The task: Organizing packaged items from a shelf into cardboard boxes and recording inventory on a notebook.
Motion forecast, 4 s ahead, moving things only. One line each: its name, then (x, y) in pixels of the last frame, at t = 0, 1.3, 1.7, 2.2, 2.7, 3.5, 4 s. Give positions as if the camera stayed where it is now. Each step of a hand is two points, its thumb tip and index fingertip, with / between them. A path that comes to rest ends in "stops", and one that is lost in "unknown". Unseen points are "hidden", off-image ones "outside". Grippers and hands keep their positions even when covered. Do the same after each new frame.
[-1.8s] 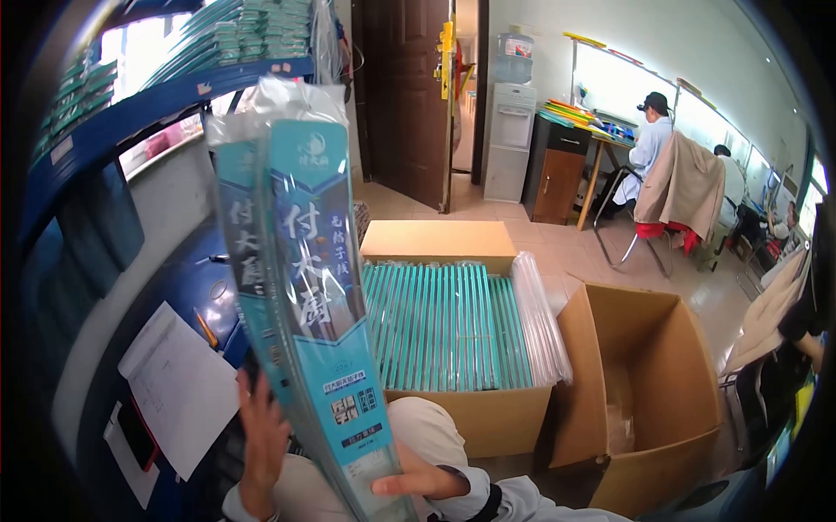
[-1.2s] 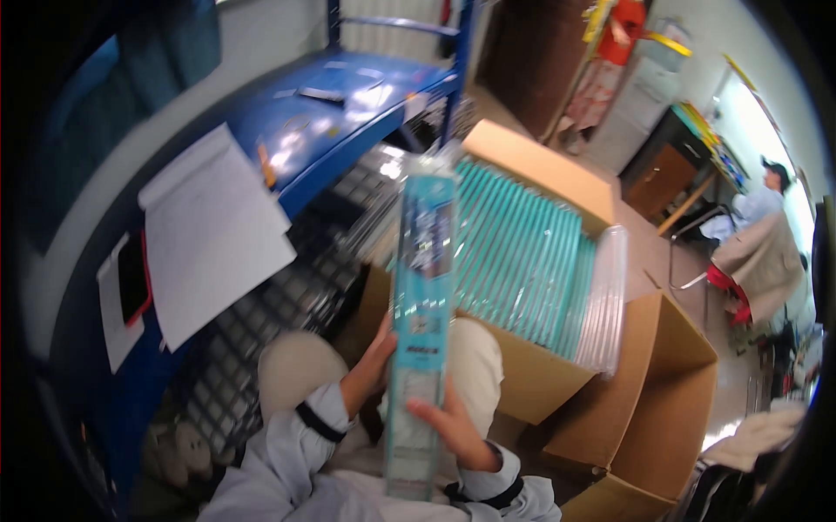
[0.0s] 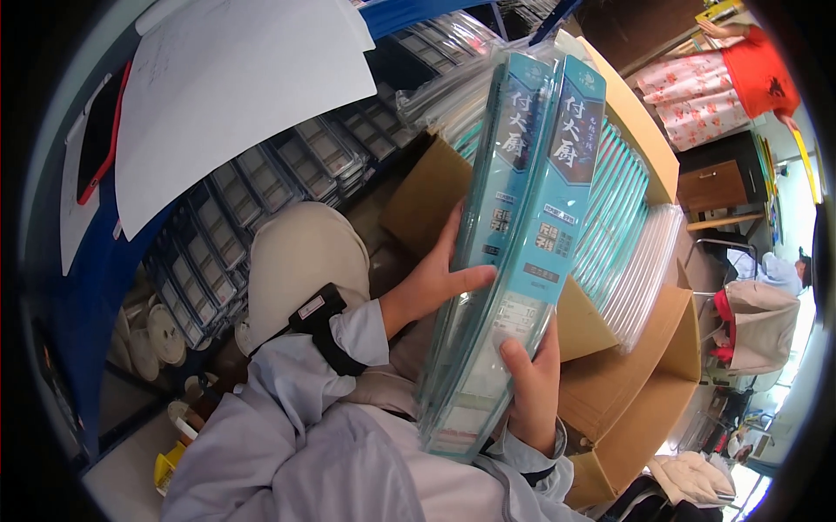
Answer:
bundle of long teal packages: (516, 254) (543, 264) (563, 258) (506, 154) (416, 334) (449, 333) (452, 330)
left hand: (490, 267)/(474, 197) (486, 256)/(473, 196) (506, 297)/(499, 208) (562, 434)/(569, 297) (425, 463)/(442, 415) (394, 381)/(423, 304) (391, 380)/(425, 305)
right hand: (504, 340)/(525, 295) (556, 361)/(539, 318) (548, 374)/(532, 331) (547, 417)/(577, 313) (475, 379)/(439, 323) (622, 336)/(580, 295) (620, 324)/(586, 278)

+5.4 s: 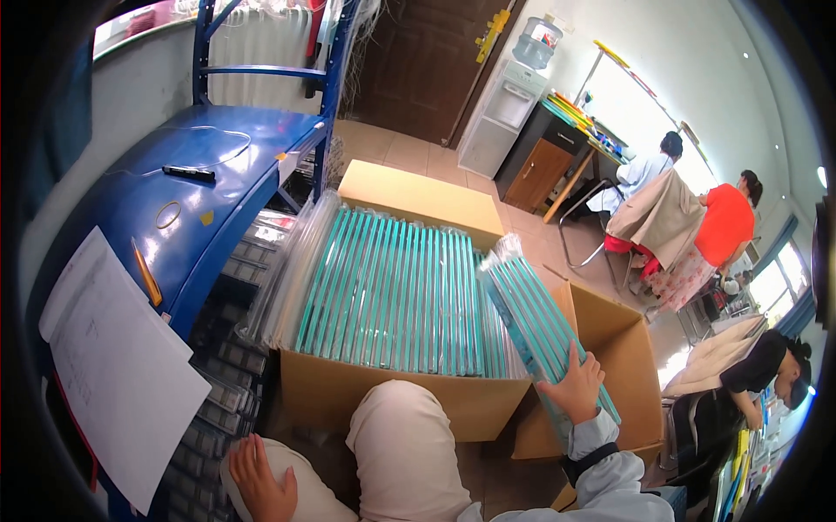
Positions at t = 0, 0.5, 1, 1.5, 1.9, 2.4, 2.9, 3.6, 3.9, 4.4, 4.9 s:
bundle of long teal packages: (549, 339) (512, 336) (497, 303) (482, 300) hidden hidden hidden hidden hidden hidden hidden
orange pen: (146, 274) (146, 274) (146, 274) (146, 274) (146, 274) (146, 274) (155, 224) (121, 247) (120, 246) (123, 244) (128, 242)
left hand: (284, 469)/(255, 437) (286, 465)/(259, 431) (284, 467)/(261, 434) (281, 459)/(253, 428) (288, 515)/(277, 482) (165, 445)/(137, 393) (167, 379)/(133, 332) stops
right hand: (545, 386)/(577, 342) (502, 369)/(537, 338) (481, 315)/(516, 298) (476, 315)/(498, 312) (416, 280)/(415, 260) (172, 233)/(158, 217) (140, 216)/(141, 213) (113, 293)/(128, 294) (115, 297)/(129, 297) (114, 293)/(130, 294) (120, 291)/(135, 291)

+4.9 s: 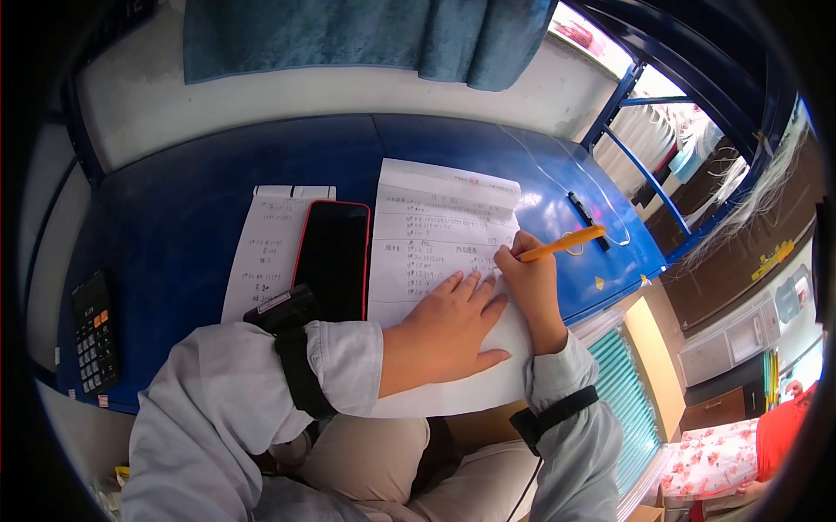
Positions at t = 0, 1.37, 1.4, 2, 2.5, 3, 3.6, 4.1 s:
orange pen: (559, 244) (547, 266) stops
right hand: (501, 249)/(514, 265) (572, 350)/(578, 335) (569, 358)/(575, 343) (525, 388)/(523, 383) (519, 384)/(523, 379) (511, 382)/(513, 376) (516, 390)/(515, 382) (517, 390)/(514, 383)

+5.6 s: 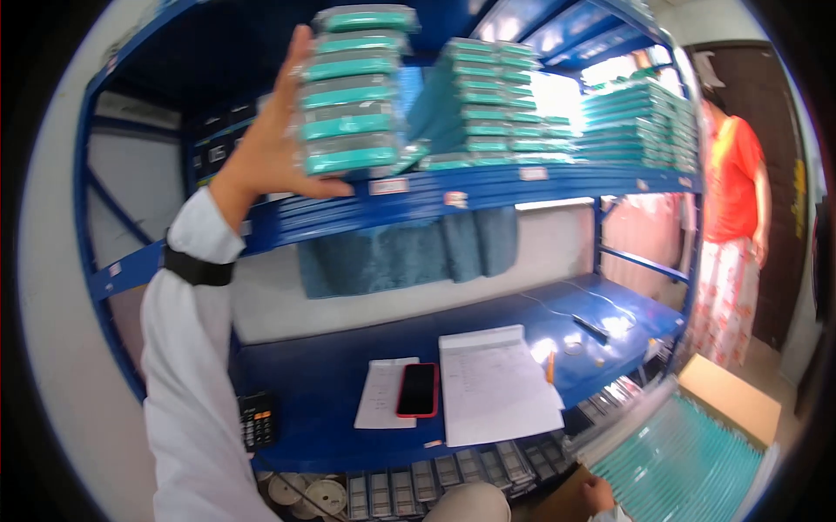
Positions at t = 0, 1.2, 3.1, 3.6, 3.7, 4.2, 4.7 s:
bundle of long teal packages: (355, 91) (444, 109) hidden (407, 331) (434, 336) (486, 355) (426, 336)
single long teal package: hidden hidden outside outside outside (611, 515) (661, 488)
left hand: (344, 200)/(313, 41) (382, 159)/(411, 64) unknown
right hand: (583, 485)/(584, 486) (612, 515)/(626, 326) outside outside outside outside (662, 505)/(640, 489)

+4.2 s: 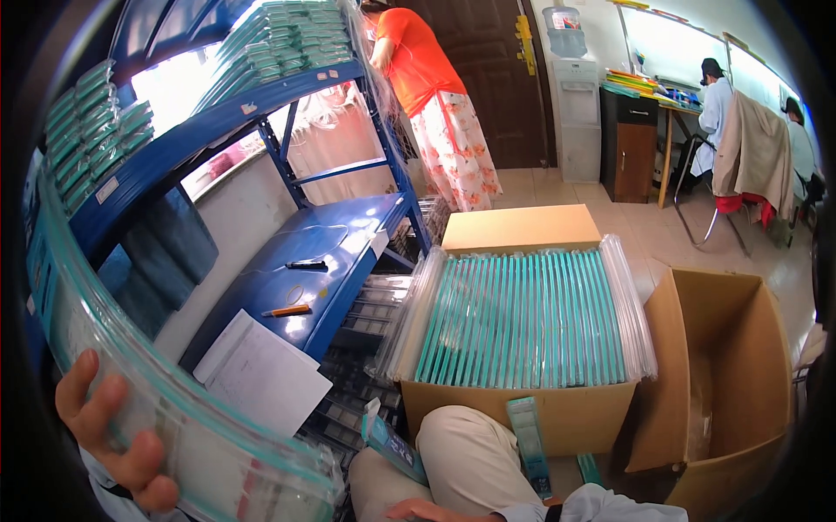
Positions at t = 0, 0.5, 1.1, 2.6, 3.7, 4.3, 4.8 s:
bundle of long teal packages: (144, 391) (107, 406) (122, 409) (140, 349) (150, 396) (160, 388) (149, 380)
single long teal package: (436, 437) (484, 367) (491, 361) (433, 316) stops
single long teal package: (529, 444) hidden hidden hidden (564, 350) (498, 323) (468, 319)
left hand: (167, 419)/(163, 483) outside outside outside outside outside outside
right hand: outside/(404, 502) (505, 376)/(469, 374) (498, 370)/(487, 366) (447, 351)/(452, 334) (564, 359)/(571, 347) (525, 404)/(545, 370) (457, 373)/(473, 347)

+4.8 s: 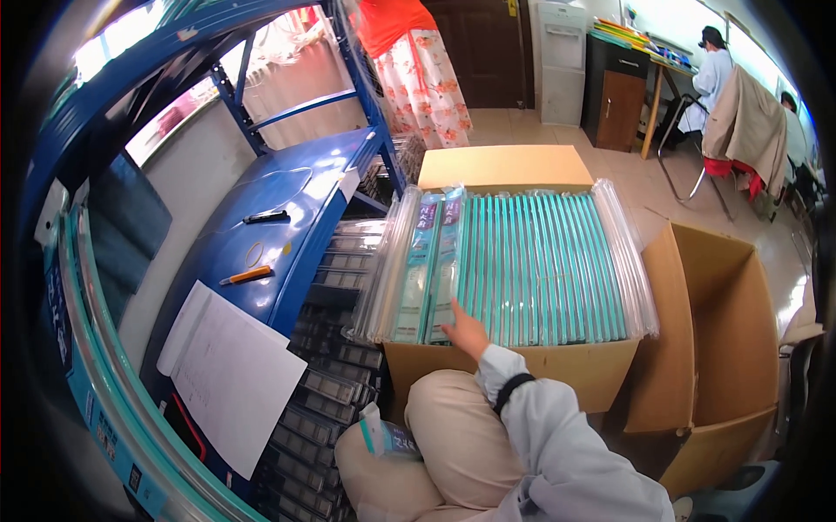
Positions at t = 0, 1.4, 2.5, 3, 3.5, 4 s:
bundle of long teal packages: (104, 405) hidden (202, 446) (200, 442) (199, 437) (202, 423)
single long teal package: (447, 266) (428, 264) stops
single long teal package: hidden (599, 459) (688, 368) (448, 251) (448, 251) (437, 260)
left hand: outside (355, 511)/(389, 519) outside outside outside outside
right hand: (439, 328)/(454, 298) (567, 422)/(576, 413) (722, 350)/(725, 293) (505, 319)/(507, 308) (313, 127)/(301, 64) (415, 339)/(423, 302)

